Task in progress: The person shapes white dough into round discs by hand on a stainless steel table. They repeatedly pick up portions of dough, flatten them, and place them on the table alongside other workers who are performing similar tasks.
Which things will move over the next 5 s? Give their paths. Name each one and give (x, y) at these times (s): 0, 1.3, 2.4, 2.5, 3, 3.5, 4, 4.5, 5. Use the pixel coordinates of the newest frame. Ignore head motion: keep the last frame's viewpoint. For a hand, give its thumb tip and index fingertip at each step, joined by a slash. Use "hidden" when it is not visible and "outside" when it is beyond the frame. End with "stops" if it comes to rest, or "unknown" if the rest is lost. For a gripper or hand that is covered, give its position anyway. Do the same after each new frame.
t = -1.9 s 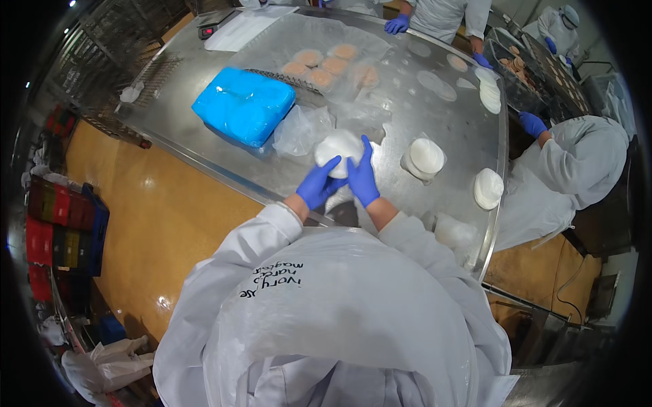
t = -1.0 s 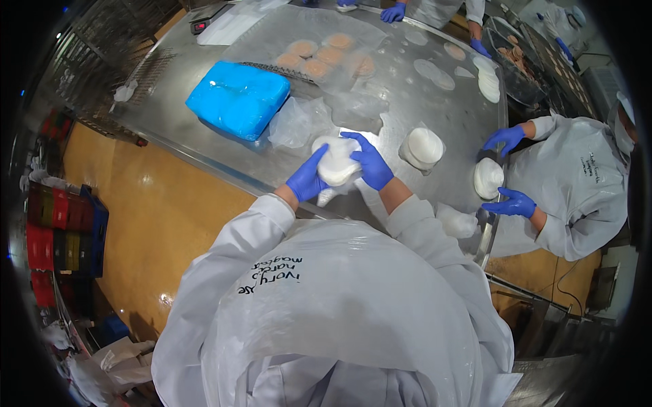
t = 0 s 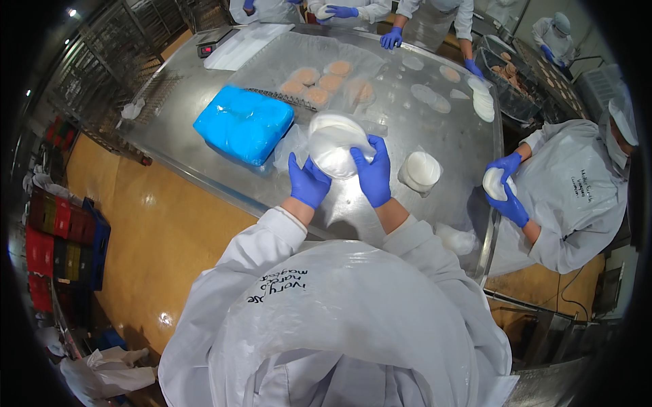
thick stack of white round sheets: (338, 146) (354, 183) (349, 148) (343, 147) (337, 173) (348, 166) (357, 191) (357, 231) (366, 226)
left hand: (293, 150)/(318, 142) (342, 186)/(346, 166) (336, 154)/(333, 136) (330, 149)/(332, 135) (310, 166)/(324, 173) (339, 167)/(338, 146) (312, 166)/(317, 163) (313, 181)/(318, 181) (299, 194)/(305, 193)
right hand: (348, 151)/(362, 135) (362, 175)/(356, 166) (358, 149)/(364, 123) (362, 144)/(359, 120) (353, 169)/(345, 163) (358, 156)/(368, 140) (359, 179)/(357, 179) (353, 229)/(351, 230) (351, 233)/(349, 235)

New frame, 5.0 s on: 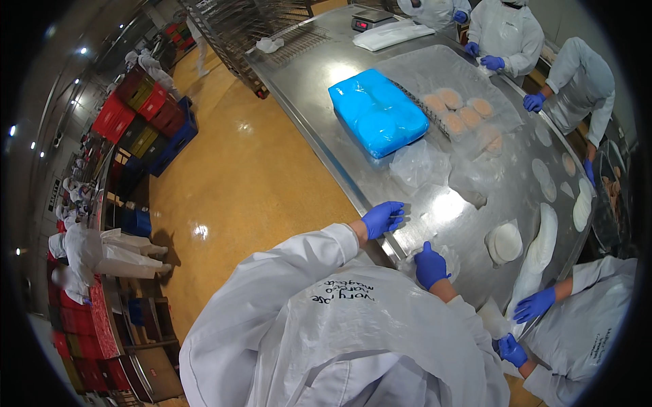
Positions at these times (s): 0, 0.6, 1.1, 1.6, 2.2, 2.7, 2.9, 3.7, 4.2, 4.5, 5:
thick stack of white round sheets: (436, 264) (419, 227) (397, 216) (420, 234) (429, 244) (425, 242) (429, 247) stops
left hand: (400, 205)/(404, 206) (411, 199)/(428, 213) (395, 202)/(396, 190) (389, 192)/(392, 188) (388, 195)/(392, 192) (388, 208)/(392, 201) (388, 206)/(390, 202) (391, 203)/(398, 198) stops
right hand: (421, 263)/(418, 263) (434, 229)/(445, 207) (392, 212)/(396, 186) (442, 286)/(459, 267) (479, 300)/(484, 293) (450, 288)/(461, 274) (456, 287)/(471, 274) (447, 275)/(463, 265) (430, 256)/(444, 244) (424, 248)/(435, 237) (442, 258)/(455, 245)

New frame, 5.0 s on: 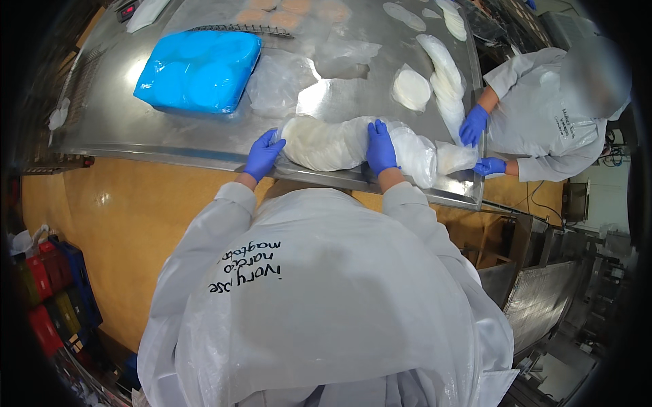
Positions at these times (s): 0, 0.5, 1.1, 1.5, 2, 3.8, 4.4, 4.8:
right hand: (366, 144)/(367, 125) (353, 150)/(355, 128) (361, 146)/(356, 132) (365, 148)/(361, 133) (346, 150)/(345, 134) (344, 151)/(338, 136) (346, 141)/(336, 127) (344, 139)/(334, 126)

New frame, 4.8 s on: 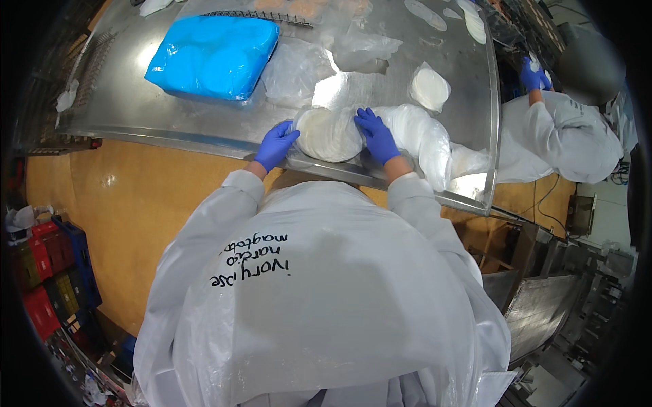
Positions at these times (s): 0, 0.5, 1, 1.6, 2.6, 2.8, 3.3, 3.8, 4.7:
thick stack of white round sheets: (367, 132) (369, 130) (373, 125) (374, 122) (381, 125) (381, 123) (394, 127) (411, 132) (410, 107)
left hand: (298, 132)/(297, 122) (298, 132)/(298, 123) (299, 133)/(299, 123) (301, 133)/(300, 124) (302, 135)/(304, 127) (300, 133)/(303, 130) (304, 121)/(300, 115) (422, 121)/(403, 100) (415, 112)/(408, 91)
right hand: (358, 133)/(348, 120) (337, 144)/(325, 130) (338, 138)/(329, 129) (360, 115)/(353, 104) (324, 142)/(314, 130) (351, 127)/(343, 117) (374, 140)/(371, 127) (412, 147)/(420, 130) (422, 113)/(423, 103)

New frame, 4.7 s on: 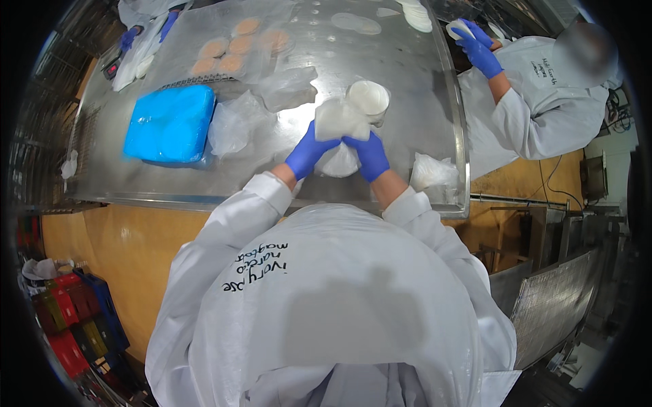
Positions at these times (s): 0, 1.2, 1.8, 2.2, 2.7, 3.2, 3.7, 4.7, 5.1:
thick stack of white round sheets: (340, 130) (442, 100) (434, 131) stops
stack of white round sheets: (368, 99) (368, 99) (353, 109) (345, 117) (303, 141) (298, 161) (294, 174) (347, 111) (332, 155)
flat clear plastic bag: hidden hidden hidden hidden (327, 99) (381, 77) stops
clear plastic wrapper: hidden hidden hidden hidden (305, 139) (300, 153) (299, 162) (261, 142) (237, 124)
left hand: (335, 137)/(330, 117) (322, 114)/(333, 107) (304, 131)/(311, 130) (302, 139)/(308, 138) (292, 141)/(299, 132) (296, 144)/(295, 138) (301, 156)/(295, 149) (237, 147)/(234, 141) (226, 161)/(208, 147)
right hand: (346, 135)/(352, 123) (445, 108)/(455, 105) (342, 126)/(344, 118) (347, 136)/(348, 128) (323, 127)/(326, 120) (298, 138)/(298, 137) (302, 154)/(306, 156) (359, 115)/(359, 114) (360, 111)/(362, 94)

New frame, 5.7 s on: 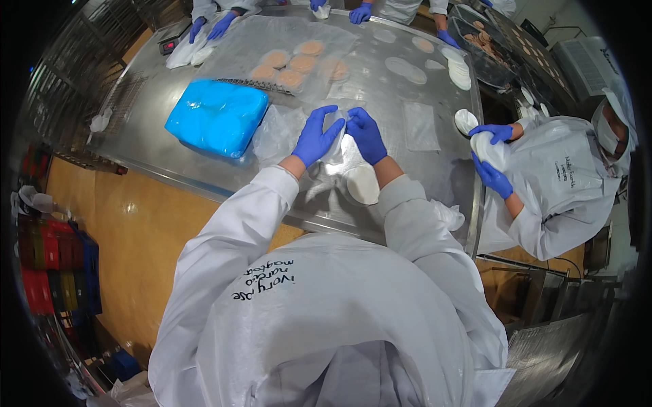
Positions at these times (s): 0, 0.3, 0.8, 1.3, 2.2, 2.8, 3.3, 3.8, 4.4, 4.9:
stack of white round sheets: (338, 140) (342, 154) (329, 159) (349, 159) (358, 140) (373, 174) stops
clear plastic wrapper: (279, 137) (279, 137) (279, 137) (279, 137) (279, 137) (279, 137) (277, 120) (283, 134) (296, 130) (292, 137)
clear plastic wrapper: (338, 134) (344, 145) (340, 145) (351, 148) (331, 148) (294, 189) (288, 201) (303, 184) (323, 182) (319, 141)
left hand: (341, 124)/(334, 113) (344, 121)/(345, 125) (345, 128)/(345, 127) (358, 142)/(353, 135) (313, 146)/(310, 136) (280, 179)/(282, 173) (285, 122)/(275, 109) (292, 172)/(296, 166) (292, 129)/(297, 122) (284, 141)/(291, 130)
right hand: (348, 123)/(346, 119) (352, 122)/(351, 121) (357, 131)/(355, 129) (357, 140)/(359, 141) (380, 139)/(384, 131) (303, 179)/(299, 167) (308, 196)/(298, 188) (312, 185)/(308, 165) (339, 183)/(332, 176) (332, 144)/(333, 133)

